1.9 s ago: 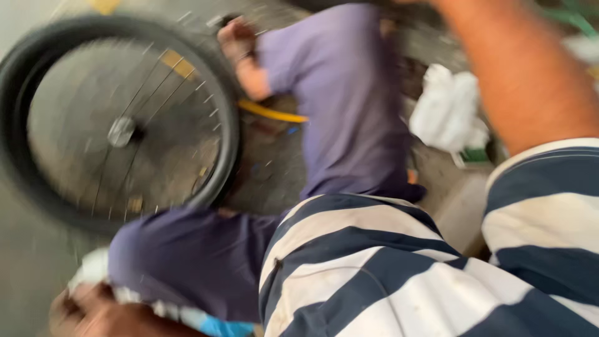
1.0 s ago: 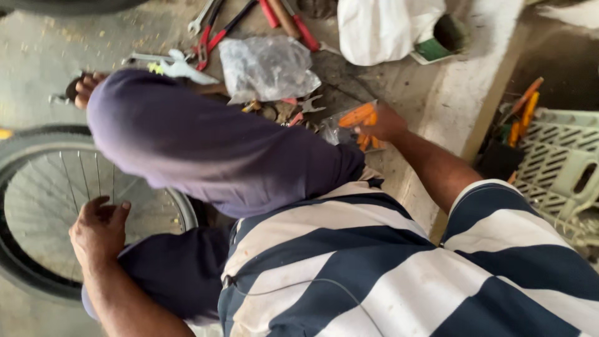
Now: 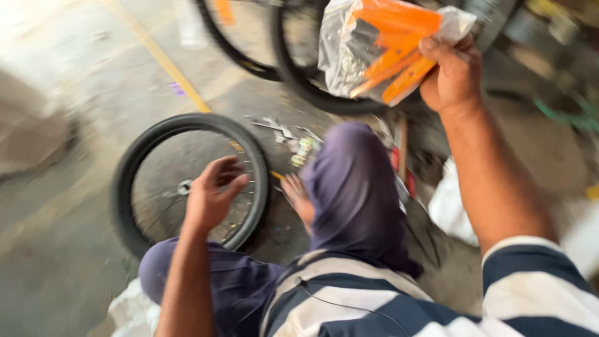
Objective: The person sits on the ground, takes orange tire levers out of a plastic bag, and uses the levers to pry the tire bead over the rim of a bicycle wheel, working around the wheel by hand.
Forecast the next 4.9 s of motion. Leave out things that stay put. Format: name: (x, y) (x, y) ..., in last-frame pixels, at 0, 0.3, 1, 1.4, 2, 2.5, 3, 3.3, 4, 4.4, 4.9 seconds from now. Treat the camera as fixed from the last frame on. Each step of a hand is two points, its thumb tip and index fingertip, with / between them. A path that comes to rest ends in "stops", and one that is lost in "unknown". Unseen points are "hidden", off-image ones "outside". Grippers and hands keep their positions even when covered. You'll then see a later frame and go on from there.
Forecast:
clear plastic bag: (388, 47) (209, 123) (201, 197) (206, 205) (209, 194) (225, 199) (222, 204) (239, 192) (230, 189) (232, 191) (218, 190)
small metal screws: (348, 66) (183, 141) hidden hidden hidden hidden hidden hidden hidden hidden hidden
left hand: (244, 179)/(234, 159) (184, 168)/(183, 154) (199, 198)/(196, 204) (201, 187)/(198, 199) (207, 185)/(206, 197) (221, 195)/(219, 196) (211, 192)/(209, 199) (229, 187)/(225, 192) (222, 192)/(213, 190) (202, 204)/(198, 200) (203, 194)/(204, 200)
right hand: (426, 48)/(427, 33) (242, 105)/(232, 93) (221, 203)/(216, 195) (214, 199)/(209, 197) (218, 196)/(217, 192) (219, 190)/(226, 183) (220, 195)/(219, 193) (225, 183)/(231, 173) (232, 183)/(225, 172) (247, 171)/(243, 164) (222, 175)/(223, 175)

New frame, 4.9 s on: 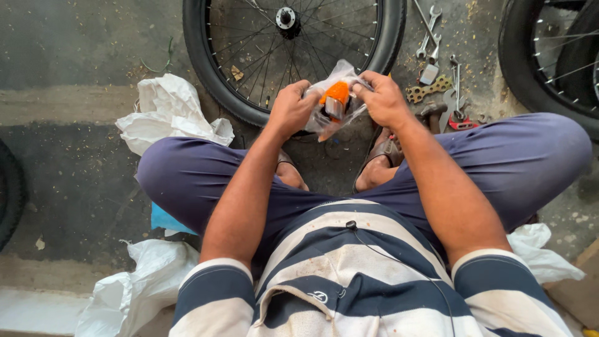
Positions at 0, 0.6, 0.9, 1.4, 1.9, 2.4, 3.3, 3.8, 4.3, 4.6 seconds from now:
clear plastic bag: (335, 100) (310, 110) (310, 104) (312, 110) (308, 106) (311, 110) (304, 116) (297, 120) (220, 115) (211, 106)
black plastic brackets: hidden hidden hidden (310, 129) (292, 124) (297, 130) (305, 141) (430, 157) (424, 227) (389, 268)
left hand: (319, 94)/(311, 97) (289, 87)/(338, 82) (293, 89)/(325, 75) (277, 87)/(320, 79) (273, 85)/(320, 75) (278, 84)/(327, 79) (267, 88)/(320, 83) (251, 101)/(298, 89) (205, 106)/(242, 91) (193, 102)/(227, 84)
right hand: (354, 88)/(352, 86) (332, 81)/(331, 68) (320, 128)/(314, 109) (310, 134)/(316, 120) (301, 132)/(295, 123) (308, 147)/(301, 132) (303, 152)/(301, 128) (404, 177)/(426, 146) (409, 228)/(419, 222) (378, 272)/(393, 266)

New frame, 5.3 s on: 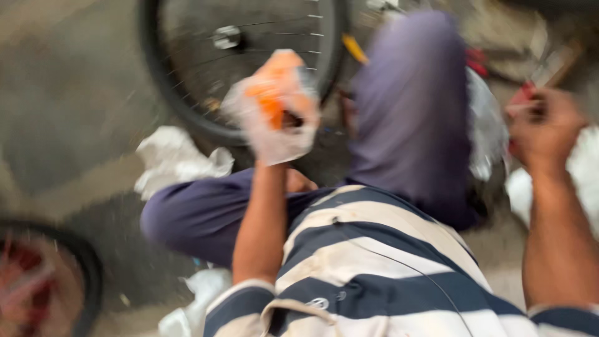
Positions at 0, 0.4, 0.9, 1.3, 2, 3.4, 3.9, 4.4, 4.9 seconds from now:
clear plastic bag: (273, 108) (304, 90) (323, 86) (311, 83) (310, 85) (313, 67) (326, 54) stops
left hand: (242, 105)/(271, 84) (255, 87)/(298, 54) (264, 78)/(310, 47) (260, 80)/(300, 44) (259, 80)/(301, 49) (259, 65)/(310, 30) (264, 60)/(316, 22) (260, 61)/(311, 23) (258, 64)/(314, 28)
right hand: (515, 115)/(522, 105) (318, 107)/(307, 101) (320, 73)/(333, 65) (347, 68)/(341, 58) (402, 80)/(412, 70) (331, 79)/(329, 74) (335, 68)/(333, 57) (329, 67)/(322, 55) (326, 74)/(321, 54)

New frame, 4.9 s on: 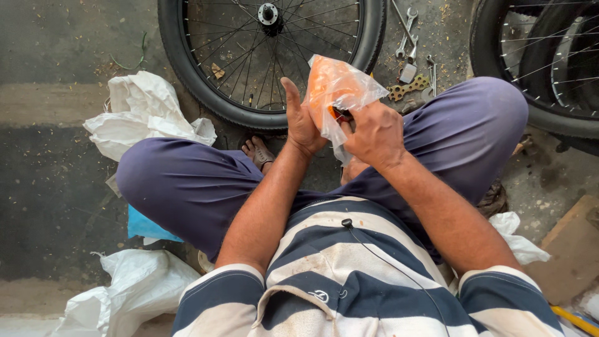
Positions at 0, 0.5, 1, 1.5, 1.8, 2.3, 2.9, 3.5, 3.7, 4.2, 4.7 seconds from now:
clear plastic bag: (341, 98) (336, 115) (330, 128) (326, 120) (326, 116) (330, 120) (320, 118) (301, 125) (296, 131) (305, 118) (315, 111)
red reflector with black back: (343, 115) (387, 123) hidden hidden hidden hidden hidden hidden hidden hidden hidden
bunch of orange plastic levers: hidden hidden hidden hidden hidden (309, 111) (262, 116) (364, 41) (377, 66) (362, 90) (362, 90)
bunch of orange plastic levers: hidden hidden hidden hidden hidden hidden hidden (310, 115) (308, 118) (310, 108) (310, 101)
small metal screws: hidden hidden (334, 159) hidden hidden hidden hidden hidden (314, 157) hidden hidden
left hand: (280, 82)/(339, 74) (274, 88)/(335, 79) (268, 101)/(333, 96) (260, 93)/(324, 85) (267, 88)/(333, 84) (301, 86)/(342, 84) (273, 87)/(326, 77) (259, 102)/(306, 86) (258, 104)/(302, 91) (251, 92)/(306, 82) (261, 88)/(315, 77)
right hand: (340, 120)/(342, 101) (391, 132)/(399, 115) (437, 211)/(440, 211) (503, 167)/(505, 164) (343, 147)/(331, 121) (325, 129)/(317, 104) (319, 113)/(314, 96) (406, 46)/(405, 35) (395, 67)/(398, 63) (386, 91)/(396, 90) (308, 111)/(313, 92)

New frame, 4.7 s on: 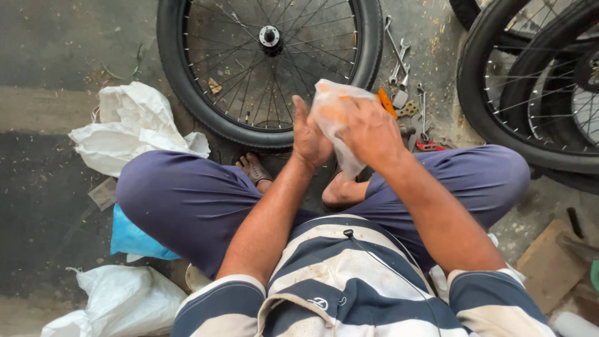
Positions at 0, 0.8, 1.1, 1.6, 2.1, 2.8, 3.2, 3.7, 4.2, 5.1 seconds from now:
clear plastic bag: (341, 122) (372, 108) (373, 111) (362, 97) (351, 109) (344, 137) (360, 113) (379, 109) (370, 104) (378, 99)
bunch of orange plastic levers: (335, 112) (349, 104) (347, 105) (356, 93) (403, 97) (392, 116) (397, 84) stops
single orange plastic lever: hidden hidden hidden (339, 116) (332, 118) (347, 135) (343, 117) (350, 114) (386, 109) hidden
small metal screws: hidden hidden hidden hidden (359, 124) hidden hidden hidden hidden (365, 111)
left hand: (292, 98)/(341, 90) (320, 85)/(348, 82) (328, 87)/(346, 86) (317, 86)/(335, 82) (311, 90)/(336, 84) (317, 95)/(341, 90) (321, 88)/(345, 83) (331, 83)/(353, 81) (325, 84)/(349, 81) (325, 81)/(348, 78)
right hand: (340, 121)/(345, 104) (340, 110)/(338, 90) (334, 111)/(328, 91) (359, 92)/(362, 78) (396, 92)/(399, 74) (390, 111)/(407, 104) (388, 107)/(385, 97) (355, 114)/(357, 95) (398, 102)/(405, 86) (436, 69)/(439, 65)

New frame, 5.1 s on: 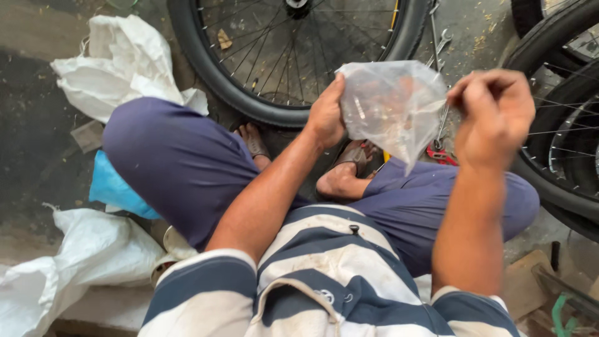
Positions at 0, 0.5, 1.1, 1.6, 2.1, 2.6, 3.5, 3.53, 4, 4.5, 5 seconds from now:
clear plastic bag: (391, 108) (416, 123) (482, 172) (473, 170) (417, 114) (406, 109) (400, 121) (399, 120) (349, 73) (357, 91) (371, 125)
small metal screws: (374, 117) (394, 126) (422, 141) (448, 155) (400, 89) (389, 98) (371, 114) (370, 114) (366, 140) (425, 134) hidden
left hand: (340, 75)/(366, 76) (361, 71)/(391, 75) (413, 114)/(432, 112) (412, 146)/(429, 131) (401, 109)/(397, 91) (401, 103)/(393, 95) (380, 93)/(379, 75) (378, 97)/(377, 74) (304, 52)/(322, 53) (310, 55)/(339, 53) (367, 105)/(358, 73)
right hand: (462, 96)/(467, 93) (444, 157)/(436, 140) (481, 203)/(462, 121) (486, 164)/(467, 125) (413, 93)/(406, 78) (401, 95)/(393, 83) (400, 98)/(385, 88) (402, 99)/(387, 89) (390, 125)/(363, 118) (469, 121)/(431, 114) (395, 115)/(374, 110)

